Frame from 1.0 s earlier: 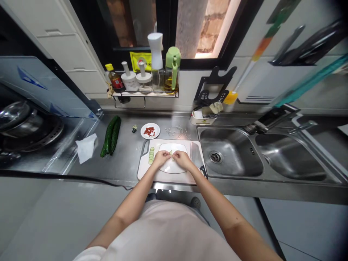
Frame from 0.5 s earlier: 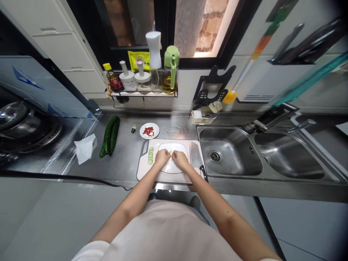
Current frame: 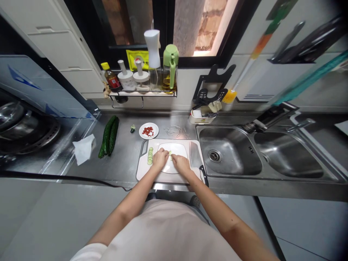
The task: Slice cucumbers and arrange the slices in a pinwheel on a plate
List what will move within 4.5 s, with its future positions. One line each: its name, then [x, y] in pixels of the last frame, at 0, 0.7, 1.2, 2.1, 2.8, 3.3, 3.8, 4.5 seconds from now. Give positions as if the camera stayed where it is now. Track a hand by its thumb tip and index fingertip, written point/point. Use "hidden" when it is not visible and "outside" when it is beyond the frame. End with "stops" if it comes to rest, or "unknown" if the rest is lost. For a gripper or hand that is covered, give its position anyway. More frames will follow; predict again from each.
left hand: [168, 155]/[169, 154] [169, 152]/[169, 151] [169, 148]/[169, 148] [169, 147]/[170, 145] [169, 146]/[170, 145] [169, 146]/[170, 145] [169, 146]/[170, 145] [164, 144]/[164, 143]
right hand: [173, 158]/[172, 158] [173, 156]/[171, 155] [172, 153]/[171, 152] [172, 151]/[172, 151] [173, 151]/[172, 149] [172, 151]/[172, 150] [172, 151]/[172, 150] [176, 151]/[177, 147]

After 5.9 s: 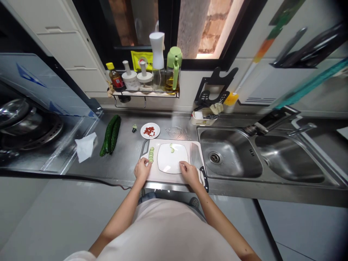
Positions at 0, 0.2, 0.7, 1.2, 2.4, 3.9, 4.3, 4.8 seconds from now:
thin cucumber slice: [151, 161] [151, 161] [150, 161] [159, 159] [168, 160] [171, 149] [173, 146] [173, 146]
left hand: [150, 162]/[148, 162] [150, 162]/[148, 162] [149, 162]/[149, 162] [159, 158]/[156, 156] [168, 158]/[166, 158] [171, 149]/[167, 148] stops
right hand: [181, 164]/[179, 162] [180, 164]/[179, 163] [180, 165]/[178, 163] [176, 161]/[174, 159] [172, 158]/[173, 160] [175, 148]/[177, 149] [178, 146]/[177, 146] [177, 146]/[176, 147]

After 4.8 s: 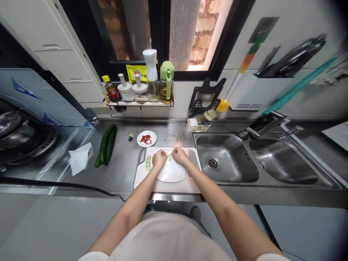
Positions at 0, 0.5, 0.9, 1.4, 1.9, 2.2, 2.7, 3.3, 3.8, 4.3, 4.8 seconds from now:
right hand: [174, 153]/[172, 154] [174, 154]/[172, 154] [174, 153]/[172, 154] [174, 154]/[173, 154] [177, 153]/[175, 153] [173, 158]/[171, 156] stops

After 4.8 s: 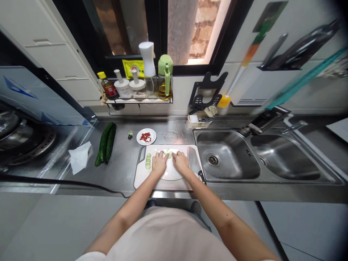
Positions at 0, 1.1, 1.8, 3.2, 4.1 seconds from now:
thin cucumber slice: [148, 167] [148, 167] [145, 170] [152, 165] [167, 159]
left hand: [164, 160]/[169, 154] [144, 167]/[144, 163] [148, 167]/[144, 167] [153, 164]/[149, 165] [167, 161]/[164, 159]
right hand: [173, 157]/[172, 154] [176, 178]/[174, 178] [173, 181]/[172, 182] [173, 179]/[170, 178] [171, 160]/[169, 158]

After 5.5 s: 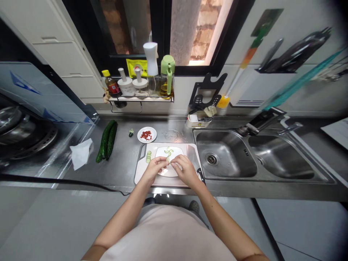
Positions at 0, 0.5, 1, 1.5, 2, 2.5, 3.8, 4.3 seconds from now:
thin cucumber slice: [168, 159] [167, 159] [170, 160] [172, 161] [176, 163] [178, 165] [179, 161] [179, 160]
left hand: [170, 162]/[168, 161] [169, 161]/[166, 156] [170, 159]/[167, 154] [172, 159]/[170, 155] [175, 164]/[175, 158] [176, 165]/[178, 164] [179, 161]/[178, 160] [179, 159]/[179, 158]
right hand: [172, 163]/[170, 164] [172, 162]/[171, 165] [172, 160]/[171, 163] [175, 161]/[174, 164] [180, 165]/[178, 169] [180, 166]/[180, 167] [181, 165]/[180, 164] [181, 164]/[180, 163]

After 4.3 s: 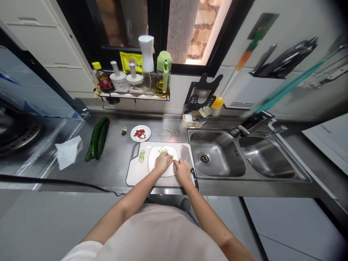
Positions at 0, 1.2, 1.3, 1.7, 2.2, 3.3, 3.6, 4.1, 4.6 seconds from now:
thin cucumber slice: [141, 160] [141, 160] [141, 160] [141, 160] [141, 160] [141, 160] [141, 160] [142, 159] [155, 159]
left hand: [173, 159]/[173, 158] [173, 159]/[173, 158] [173, 158]/[173, 157] [173, 159]/[173, 158] [173, 159]/[173, 158] [141, 160]/[137, 160] [142, 160]/[138, 160] [143, 157]/[141, 158] [154, 157]/[151, 154]
right hand: [175, 164]/[174, 162] [175, 164]/[175, 162] [175, 164]/[175, 162] [175, 164]/[175, 162] [175, 164]/[174, 162] [172, 169]/[170, 166] [173, 170]/[170, 167] [172, 170]/[170, 167] [160, 156]/[158, 154]

